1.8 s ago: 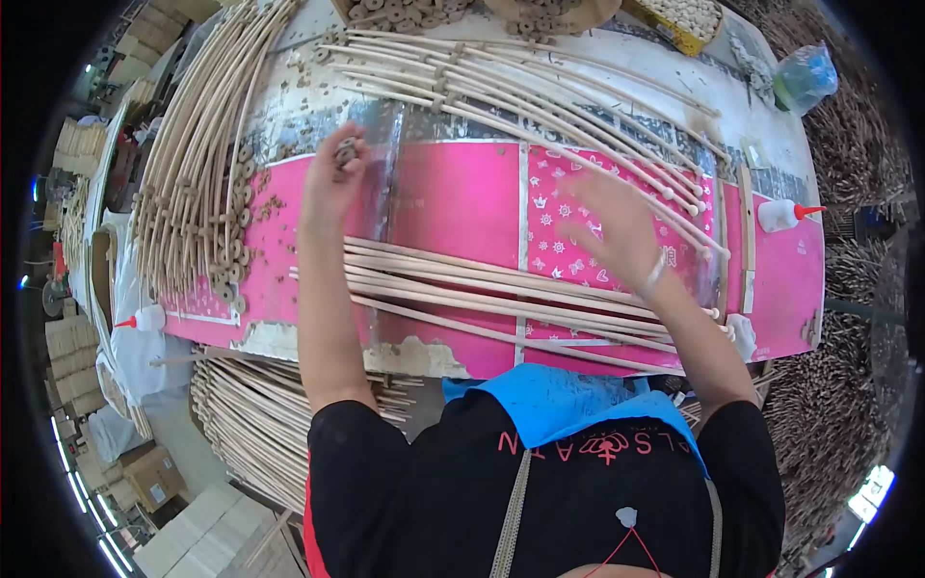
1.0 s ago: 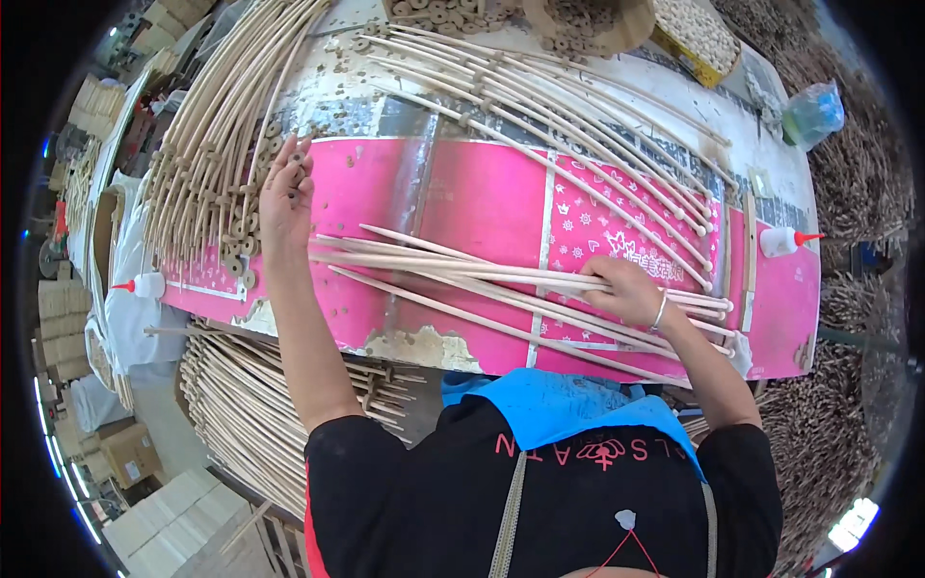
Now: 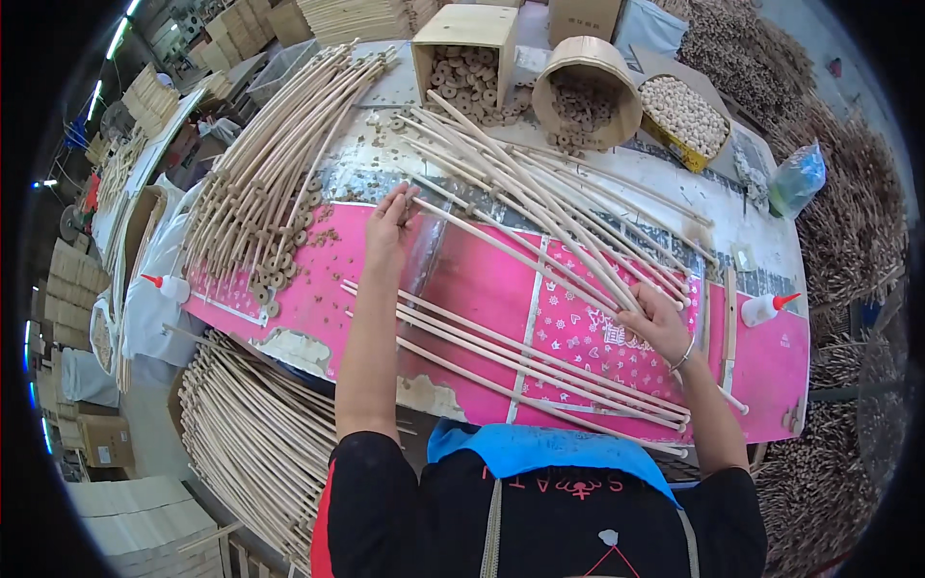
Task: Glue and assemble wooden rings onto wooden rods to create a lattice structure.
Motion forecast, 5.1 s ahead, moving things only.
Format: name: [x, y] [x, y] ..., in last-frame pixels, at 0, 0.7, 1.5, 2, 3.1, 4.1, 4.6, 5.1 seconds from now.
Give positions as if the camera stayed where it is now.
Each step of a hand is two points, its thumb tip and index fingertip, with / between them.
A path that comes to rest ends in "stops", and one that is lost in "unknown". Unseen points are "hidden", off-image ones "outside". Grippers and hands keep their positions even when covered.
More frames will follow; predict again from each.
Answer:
bunch of ball-tipped wooden rods: [561, 236] [551, 234] [566, 206] [543, 259] [546, 195] [542, 259] [551, 239] [565, 222]
handful of small wooden rings: [399, 214] [398, 213] [399, 220] [390, 216] hidden [390, 231] hidden hidden
left hand: [399, 196]/[403, 185] [397, 191]/[399, 181] [390, 200]/[402, 197] [369, 191]/[386, 193] [492, 199]/[501, 195] [398, 205]/[368, 190] [458, 189]/[410, 178] [442, 194]/[442, 206]
right hand: [618, 317]/[622, 307] [617, 306]/[619, 295] [615, 263]/[618, 255] [623, 328]/[623, 321] [600, 250]/[605, 242] [626, 317]/[623, 310] [587, 265]/[586, 259] [613, 251]/[611, 239]

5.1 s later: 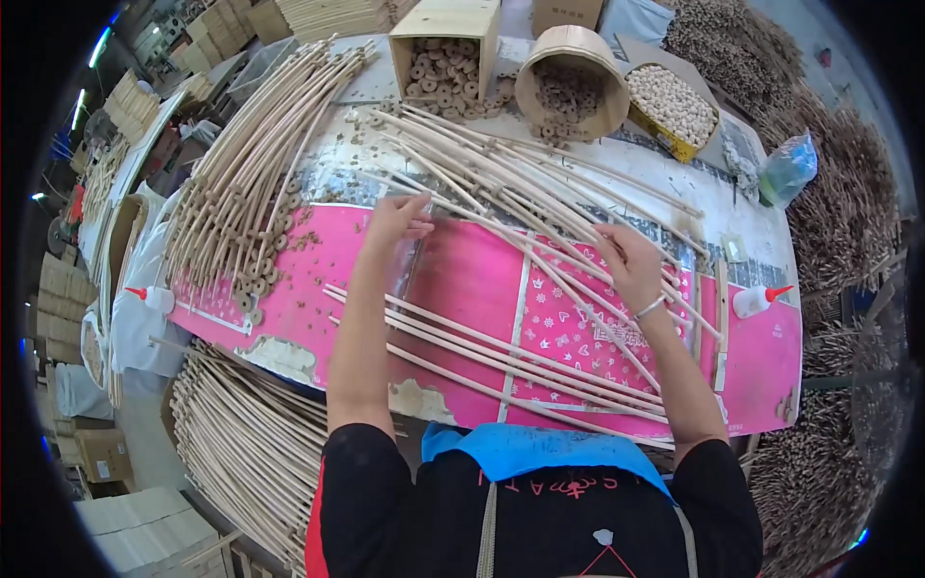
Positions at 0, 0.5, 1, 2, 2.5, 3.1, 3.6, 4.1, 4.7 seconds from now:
bunch of ball-tipped wooden rods: [549, 217] [527, 282] [525, 278] [565, 321] stops
bunch of ball-tipped wooden rods: [491, 361] [491, 361] [491, 361] [522, 390] [545, 378] [655, 288] [671, 276] [670, 277] [659, 272]
handful of small wooden rings: hidden hidden hidden hidden hidden [546, 127] [545, 133] [534, 134] [517, 121]
left hand: [422, 191]/[422, 203] [322, 186]/[362, 170] [356, 172]/[361, 158] [368, 259]/[367, 240] [427, 171]/[436, 155] [547, 126]/[535, 122] [552, 151]/[535, 127] [540, 151]/[530, 136] [514, 101]/[520, 111]
right hand: [601, 244]/[598, 232] [602, 316]/[594, 304] [599, 316]/[590, 304] [548, 418]/[553, 386] [550, 398]/[554, 382] [674, 391]/[668, 385] [678, 381]/[672, 376] [675, 380]/[668, 379] [669, 378]/[664, 374]

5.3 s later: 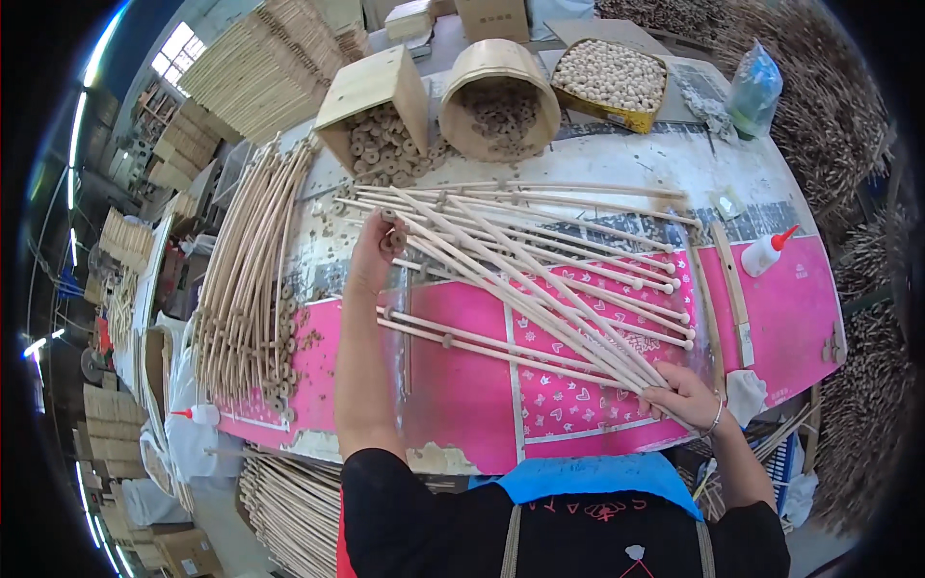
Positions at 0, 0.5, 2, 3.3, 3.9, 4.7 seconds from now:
bunch of ball-tipped wooden rods: [549, 301] [537, 309] [533, 299] [539, 280] [534, 291] [618, 199]
handful of small wooden rings: [392, 233] [387, 269] [379, 253] [360, 262] [387, 279] hidden
left hand: [374, 209]/[395, 219] [373, 231]/[392, 244] [361, 215]/[389, 213] [346, 245]/[358, 250] [384, 248]/[393, 254] [523, 203]/[510, 198]
right hand: [647, 392]/[640, 388] [645, 390]/[639, 386] [637, 370]/[636, 345] [609, 320]/[605, 318] [582, 319]/[577, 313] [657, 260]/[647, 247]

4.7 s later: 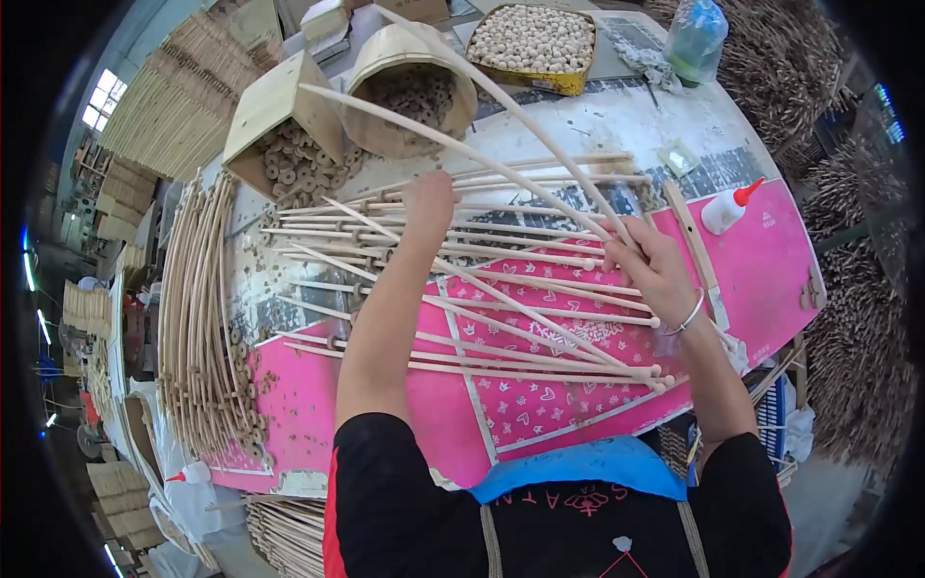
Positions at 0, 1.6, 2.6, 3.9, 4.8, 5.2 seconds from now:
bunch of ball-tipped wooden rods: [556, 181] [555, 276] [533, 300] [510, 303] [549, 269] hidden
bundle of plain wooden rods: hidden [750, 517] [750, 517] [750, 517] [750, 517] [720, 515]
left hand: [457, 193]/[443, 190] [291, 244]/[296, 230] [309, 289]/[301, 265] [350, 297]/[340, 274] [430, 309]/[430, 284] [476, 293]/[476, 268]
right hand: [610, 244]/[598, 229] [577, 300]/[580, 297] [609, 334]/[598, 315] [500, 329]/[499, 315] [747, 445]/[756, 442] [682, 511]/[691, 538]

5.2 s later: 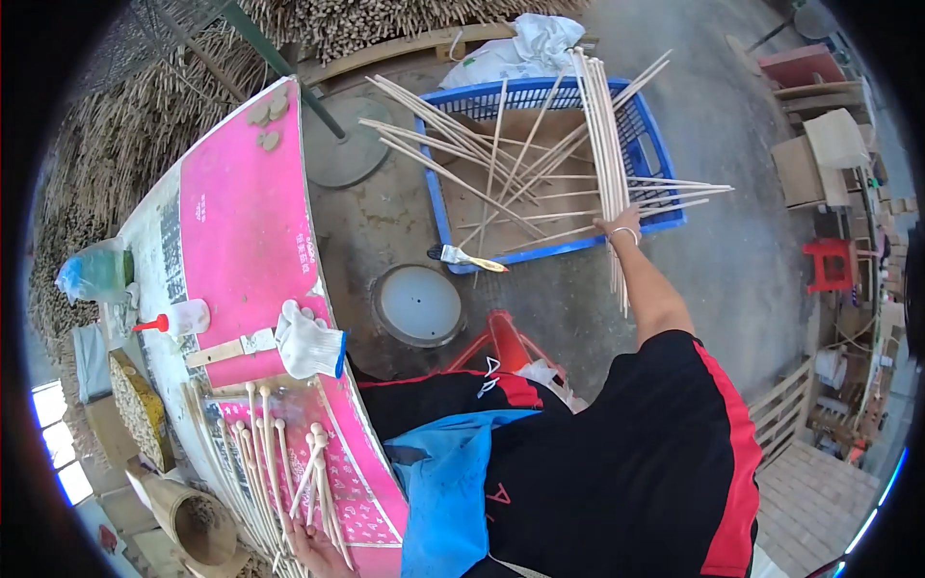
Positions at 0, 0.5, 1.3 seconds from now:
bundle of plain wooden rods: [608, 171] [598, 169] [326, 319]
left hand: [294, 525]/[283, 512] [271, 488]/[264, 470] [354, 525]/[333, 508]
right hand: [594, 222]/[638, 202] [573, 194]/[579, 192] [389, 566]/[356, 550]

